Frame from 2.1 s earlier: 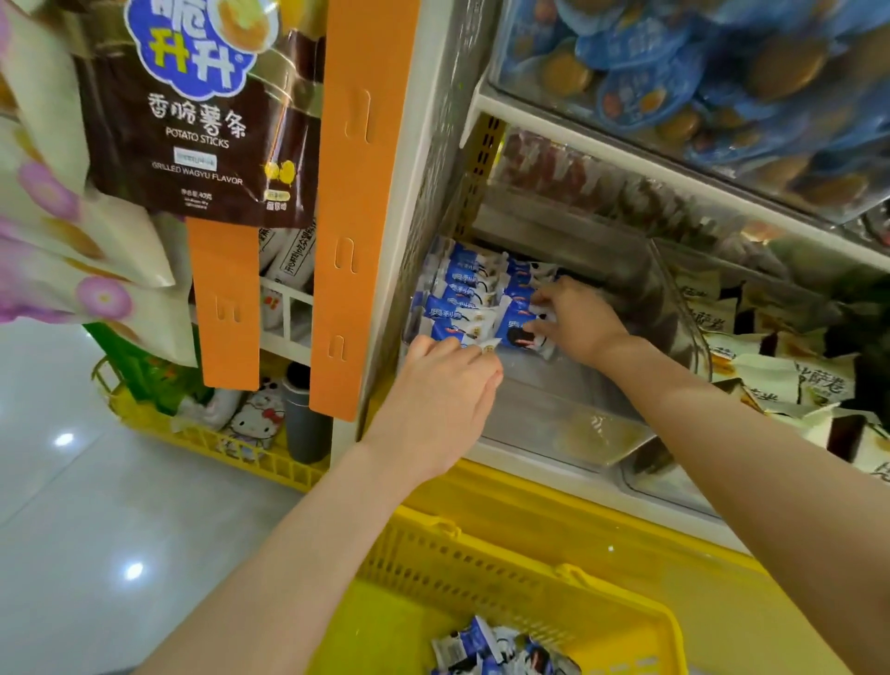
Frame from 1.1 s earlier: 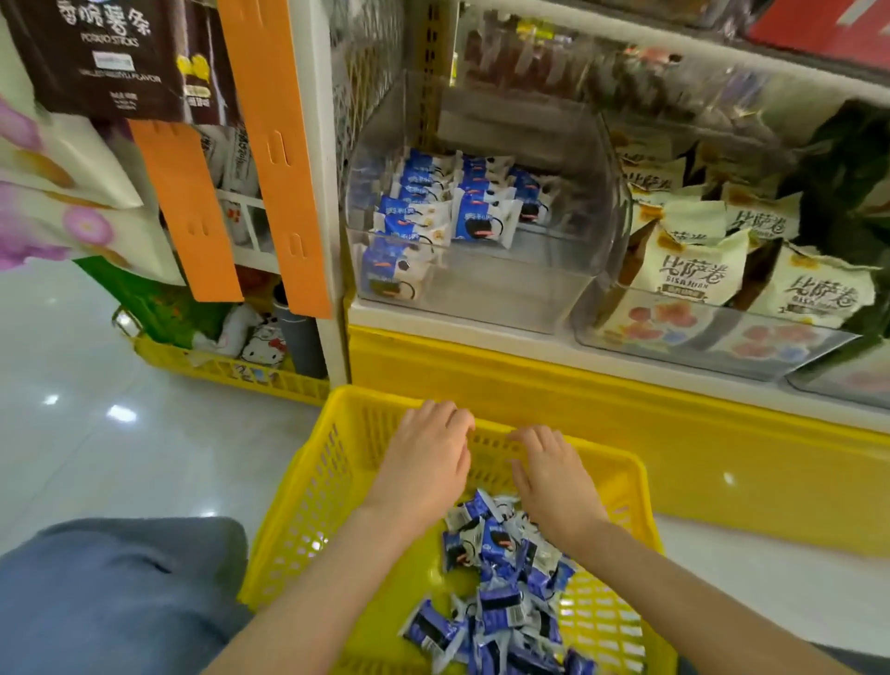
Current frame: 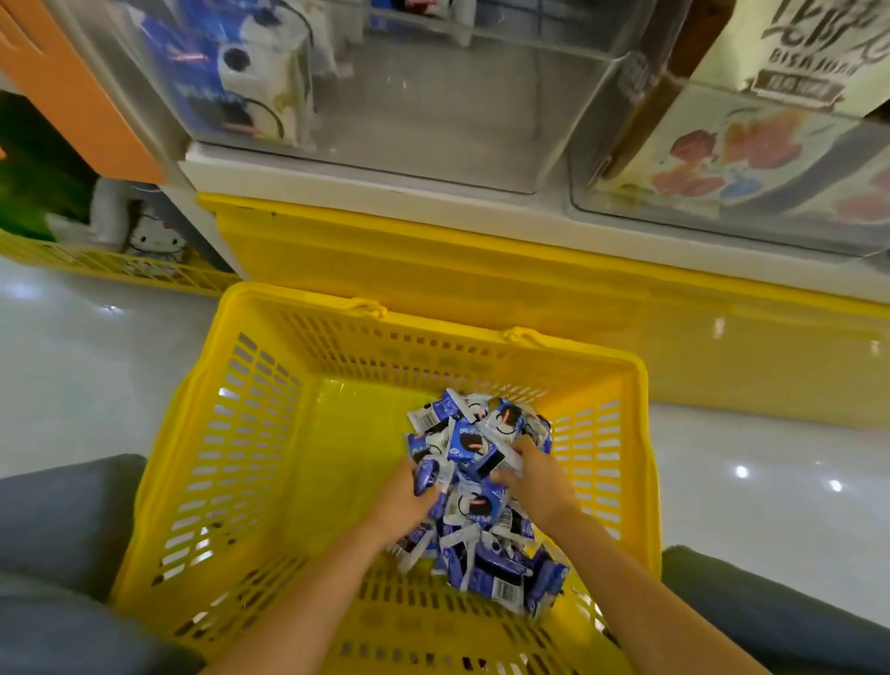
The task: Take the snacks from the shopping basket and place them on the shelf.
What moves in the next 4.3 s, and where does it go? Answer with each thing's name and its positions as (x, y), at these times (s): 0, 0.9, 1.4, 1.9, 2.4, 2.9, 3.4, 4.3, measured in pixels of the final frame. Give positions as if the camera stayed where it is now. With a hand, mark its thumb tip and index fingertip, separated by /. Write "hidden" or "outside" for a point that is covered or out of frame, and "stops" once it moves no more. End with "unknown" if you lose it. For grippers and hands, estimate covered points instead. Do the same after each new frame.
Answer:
blue and white Oreo packet: hidden (493, 569) (473, 484) (424, 406) (399, 187) outside outside hidden
blue and white Oreo packet: (430, 476) (426, 483) (401, 482) (360, 417) (242, 217) outside outside outside
left hand: (438, 484)/(427, 475) (438, 493)/(413, 462) (417, 484)/(384, 474) (389, 407)/(373, 389) (253, 183)/(211, 126) outside outside outside
right hand: (489, 469)/(506, 445) (498, 569)/(492, 540) (464, 489)/(472, 476) (414, 412)/(439, 355) (367, 142)/(364, 157) outside outside outside

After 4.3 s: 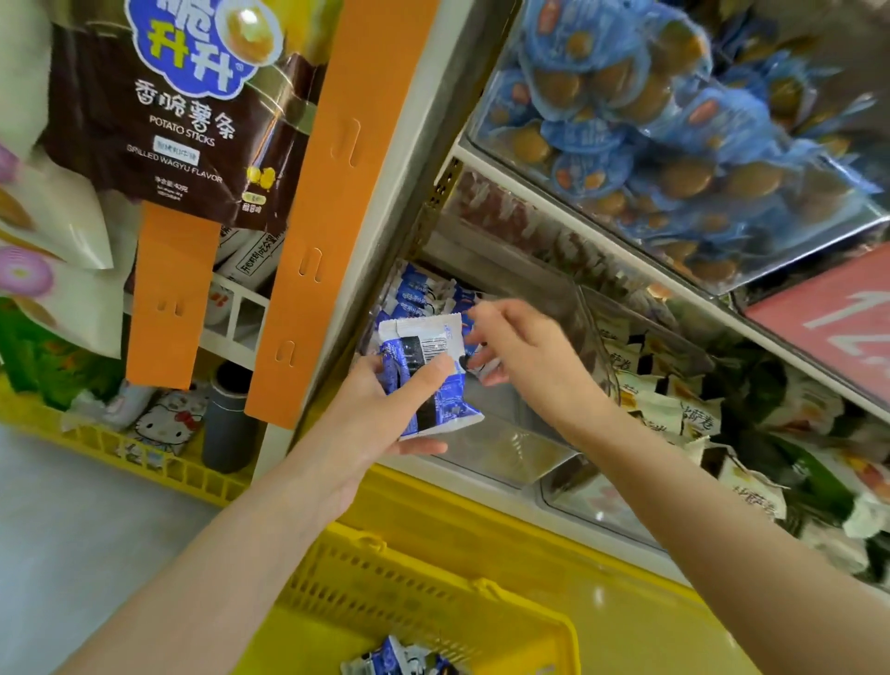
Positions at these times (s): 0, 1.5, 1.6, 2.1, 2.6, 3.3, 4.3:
blue and white Oreo packet: (428, 374) (466, 376) (473, 372) (485, 355) (483, 422) (511, 358) hidden
blue and white Oreo packet: hidden (409, 328) (402, 338) (402, 331) (427, 354) (413, 347) (466, 402)
left hand: (454, 361)/(436, 350) (441, 345)/(436, 319) (423, 329)/(419, 317) (437, 343)/(419, 309) (456, 369)/(435, 337) (420, 330)/(413, 311) (479, 423)/(477, 391)
right hand: (471, 303)/(459, 315) (450, 399)/(447, 360) (457, 383)/(464, 362) (492, 360)/(491, 330) (480, 427)/(467, 397) (505, 362)/(511, 339) (489, 384)/(488, 387)

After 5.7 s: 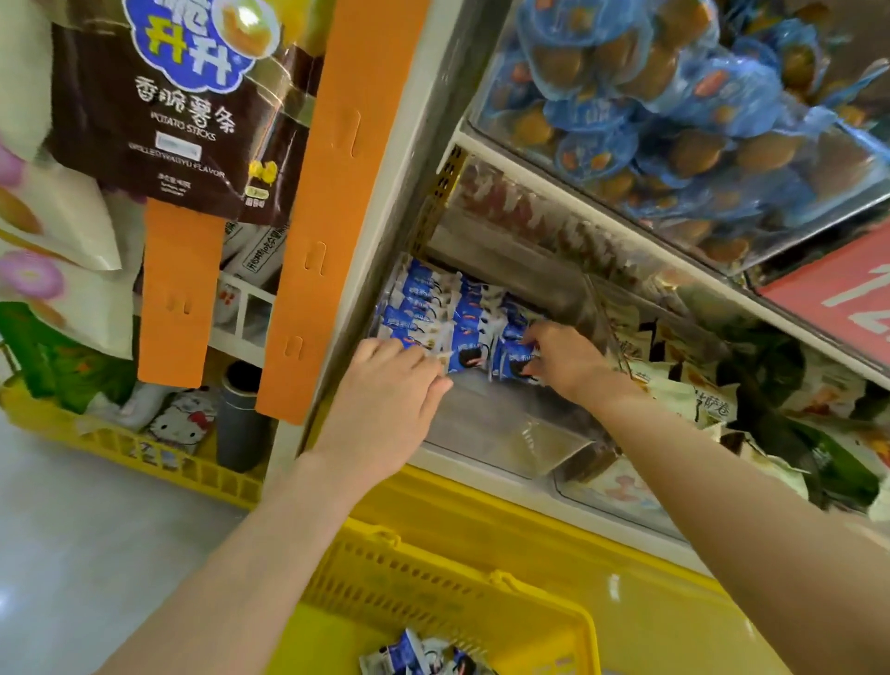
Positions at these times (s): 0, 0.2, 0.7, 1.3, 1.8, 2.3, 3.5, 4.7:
blue and white Oreo packet: hidden hidden hidden hidden hidden hidden outside (488, 631)
blue and white Oreo packet: hidden hidden hidden hidden outside outside outside (427, 636)
blue and white Oreo packet: hidden hidden hidden hidden hidden hidden outside (436, 574)
left hand: (451, 370)/(440, 375) (450, 372)/(441, 380) (450, 370)/(452, 371) (456, 560)/(470, 534) outside outside outside (465, 607)/(440, 574)
right hand: (524, 364)/(523, 337) (515, 374)/(515, 345) (524, 354)/(530, 330) (507, 637)/(502, 609) outside/(461, 645) outside/(449, 646) outside (483, 628)/(481, 637)

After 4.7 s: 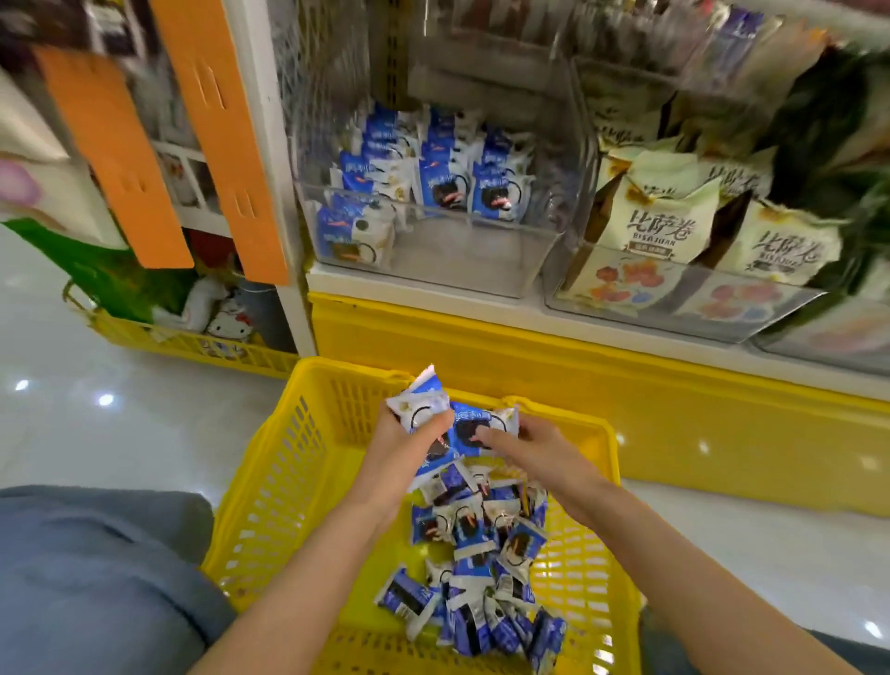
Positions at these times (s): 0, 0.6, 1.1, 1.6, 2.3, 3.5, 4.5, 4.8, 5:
blue and white Oreo packet: (483, 429) (469, 146) (437, 205) hidden hidden hidden hidden hidden hidden
blue and white Oreo packet: (424, 434) (327, 268) (324, 237) (344, 245) (461, 151) (458, 204) (504, 201) (503, 206) (502, 210)
blue and white Oreo packet: (427, 388) (321, 203) (311, 167) (333, 188) (364, 218) (373, 184) (373, 176) (400, 188) (410, 189)
left hand: (454, 409)/(434, 390) (352, 224)/(339, 198) (331, 178)/(317, 160) (328, 167)/(358, 192) (357, 198)/(355, 184) (367, 172)/(357, 140) (354, 171)/(339, 152) (380, 175)/(371, 147) (396, 180)/(380, 160)
right hand: (474, 424)/(479, 435) (461, 147)/(487, 122) (436, 198)/(450, 174) (313, 207)/(335, 187) (415, 142)/(443, 135) (413, 184)/(432, 163) (465, 168)/(470, 144) (387, 146)/(383, 120) (386, 192)/(385, 174)

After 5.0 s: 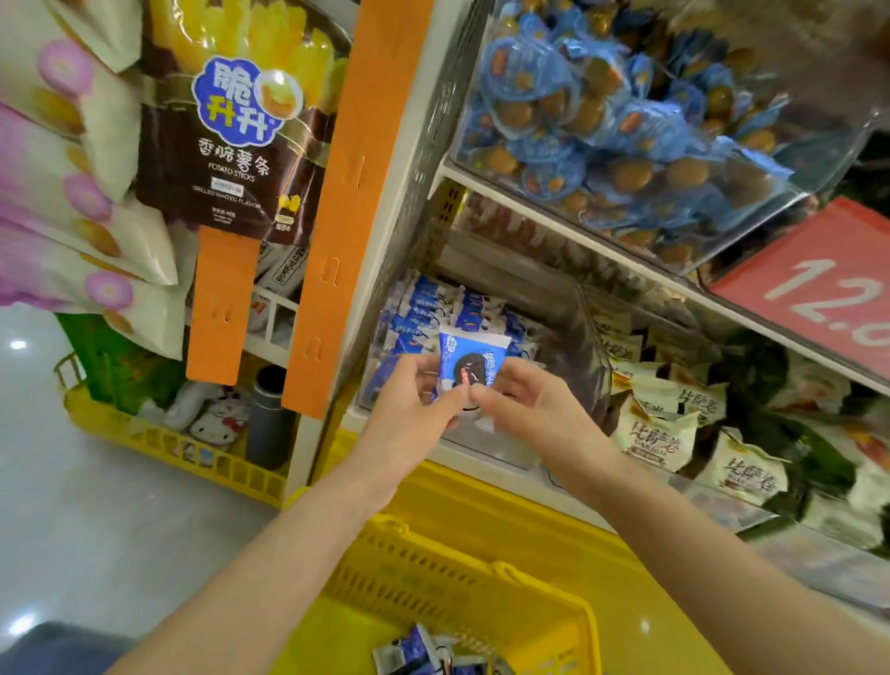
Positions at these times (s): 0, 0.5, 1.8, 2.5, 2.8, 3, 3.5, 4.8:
blue and white Oreo packet: (471, 376) (478, 354) (459, 381) stops
left hand: (472, 377)/(458, 355) (447, 371)/(449, 364) (440, 365)/(442, 360) outside/(399, 656) outside outside outside outside
right hand: (465, 386)/(461, 367) (483, 360)/(487, 338) (513, 403)/(511, 366) outside/(483, 651) outside outside outside outside

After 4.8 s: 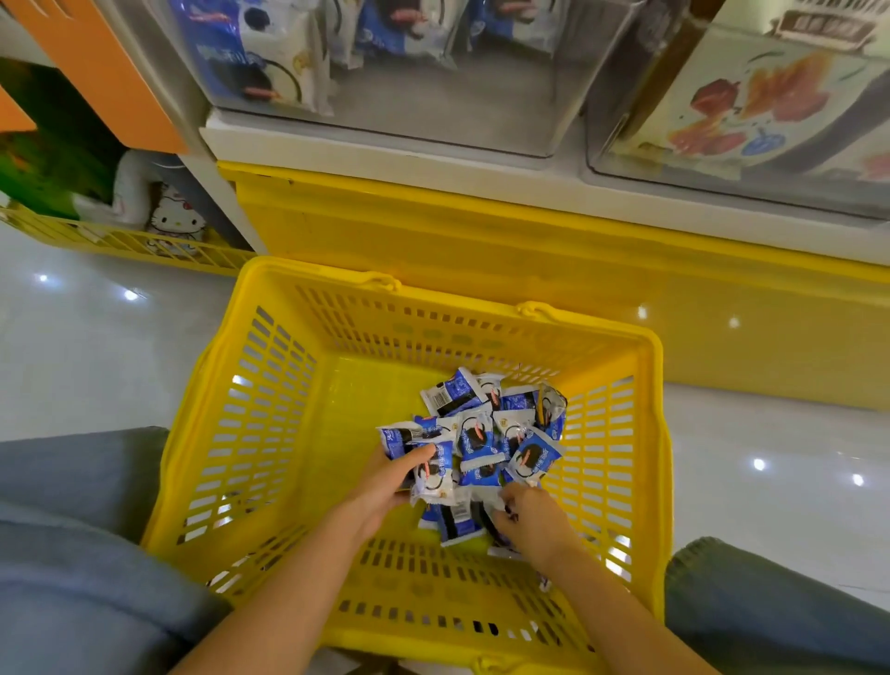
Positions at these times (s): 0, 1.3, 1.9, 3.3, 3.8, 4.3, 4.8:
blue and white Oreo packet: (498, 518) (577, 144) outside (380, 48) (380, 48) (380, 48) hidden
blue and white Oreo packet: (435, 469) (317, 258) (204, 71) outside outside hidden hidden
blue and white Oreo packet: (400, 444) hidden outside outside outside outside outside
left hand: (440, 446)/(431, 442) (312, 150)/(325, 113) outside outside outside outside outside
right hand: (492, 501)/(498, 497) (542, 157)/(596, 90) outside outside outside outside outside

